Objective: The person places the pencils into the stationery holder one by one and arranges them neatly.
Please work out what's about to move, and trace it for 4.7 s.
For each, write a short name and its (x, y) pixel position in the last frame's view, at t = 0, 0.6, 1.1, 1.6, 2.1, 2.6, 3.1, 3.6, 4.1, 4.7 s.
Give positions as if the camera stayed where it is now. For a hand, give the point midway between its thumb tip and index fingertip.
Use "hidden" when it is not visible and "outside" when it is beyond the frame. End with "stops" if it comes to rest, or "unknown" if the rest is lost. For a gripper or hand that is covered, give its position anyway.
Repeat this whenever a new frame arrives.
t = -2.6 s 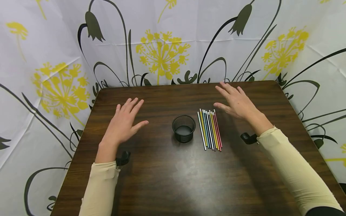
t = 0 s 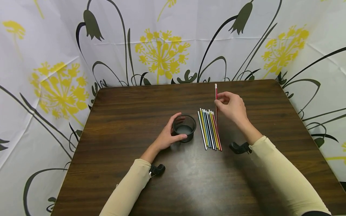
red pencil: (217, 109) (195, 109) (186, 122) (185, 118) stops
red pencil: (217, 131) (217, 131) (217, 131) (217, 131) (217, 131) (217, 131) (217, 131) (218, 132) (221, 132) (211, 109)
right hand: (209, 100) (187, 105) (179, 121) (179, 117) (178, 114) (182, 110) (206, 115) (209, 120) (210, 119) (204, 95)

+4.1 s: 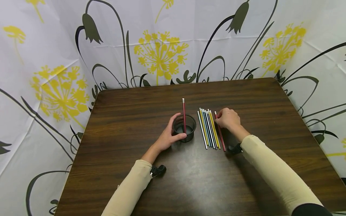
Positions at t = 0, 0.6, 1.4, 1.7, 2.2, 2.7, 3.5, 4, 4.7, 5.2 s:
red pencil: (221, 131) (210, 108) (190, 116) (189, 119) (188, 118) stops
right hand: (210, 118) (203, 95) (183, 109) (182, 113) (180, 112) (179, 110) (193, 107) (206, 118) (208, 120) (208, 110)

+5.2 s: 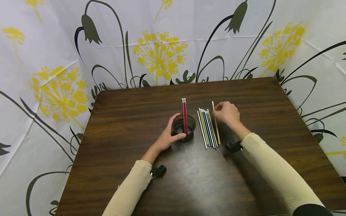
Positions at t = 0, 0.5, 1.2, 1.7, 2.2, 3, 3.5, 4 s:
yellow pencil: (216, 123) (203, 103) (184, 120) (183, 121) (183, 119) (182, 117) stops
right hand: (208, 110) (198, 92) (176, 115) (176, 118) (175, 114) (174, 111) (175, 111) (180, 109)

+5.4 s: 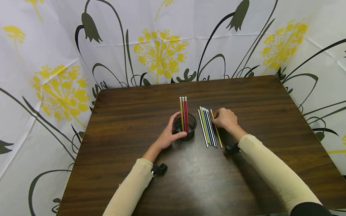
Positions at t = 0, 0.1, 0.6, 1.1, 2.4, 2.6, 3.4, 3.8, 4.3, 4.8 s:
yellow pencil: (217, 129) (217, 129) (218, 113) (202, 102) (190, 115) stops
right hand: (207, 119) (207, 119) (209, 104) (196, 94) (183, 111) (183, 110) (187, 106) (202, 112) (204, 119) (206, 120)

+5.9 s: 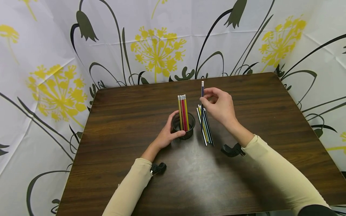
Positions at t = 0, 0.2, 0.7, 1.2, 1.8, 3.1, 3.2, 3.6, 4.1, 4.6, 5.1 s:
dark blue pencil: (202, 107) (194, 105) (183, 116) (180, 120) (179, 115) stops
black pencil: (209, 127) (209, 127) (209, 127) (209, 127) (209, 127) (209, 127) (209, 127) (209, 127) (210, 128) (211, 128) (211, 117)
right hand: (195, 96) (188, 97) (176, 111) (173, 117) (172, 111) (178, 104) (183, 101) (199, 110) (201, 116) (201, 116) (202, 104)

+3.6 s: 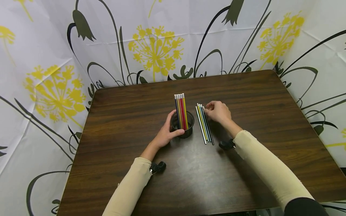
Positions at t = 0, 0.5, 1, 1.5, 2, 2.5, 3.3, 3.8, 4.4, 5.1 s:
black pencil: (208, 126) (209, 126) (210, 126) (210, 115) (197, 98) (189, 109) (187, 114) stops
right hand: (198, 109) (200, 114) (200, 115) (201, 102) (191, 87) (182, 101) (181, 109) (180, 105) (179, 105) (196, 111)

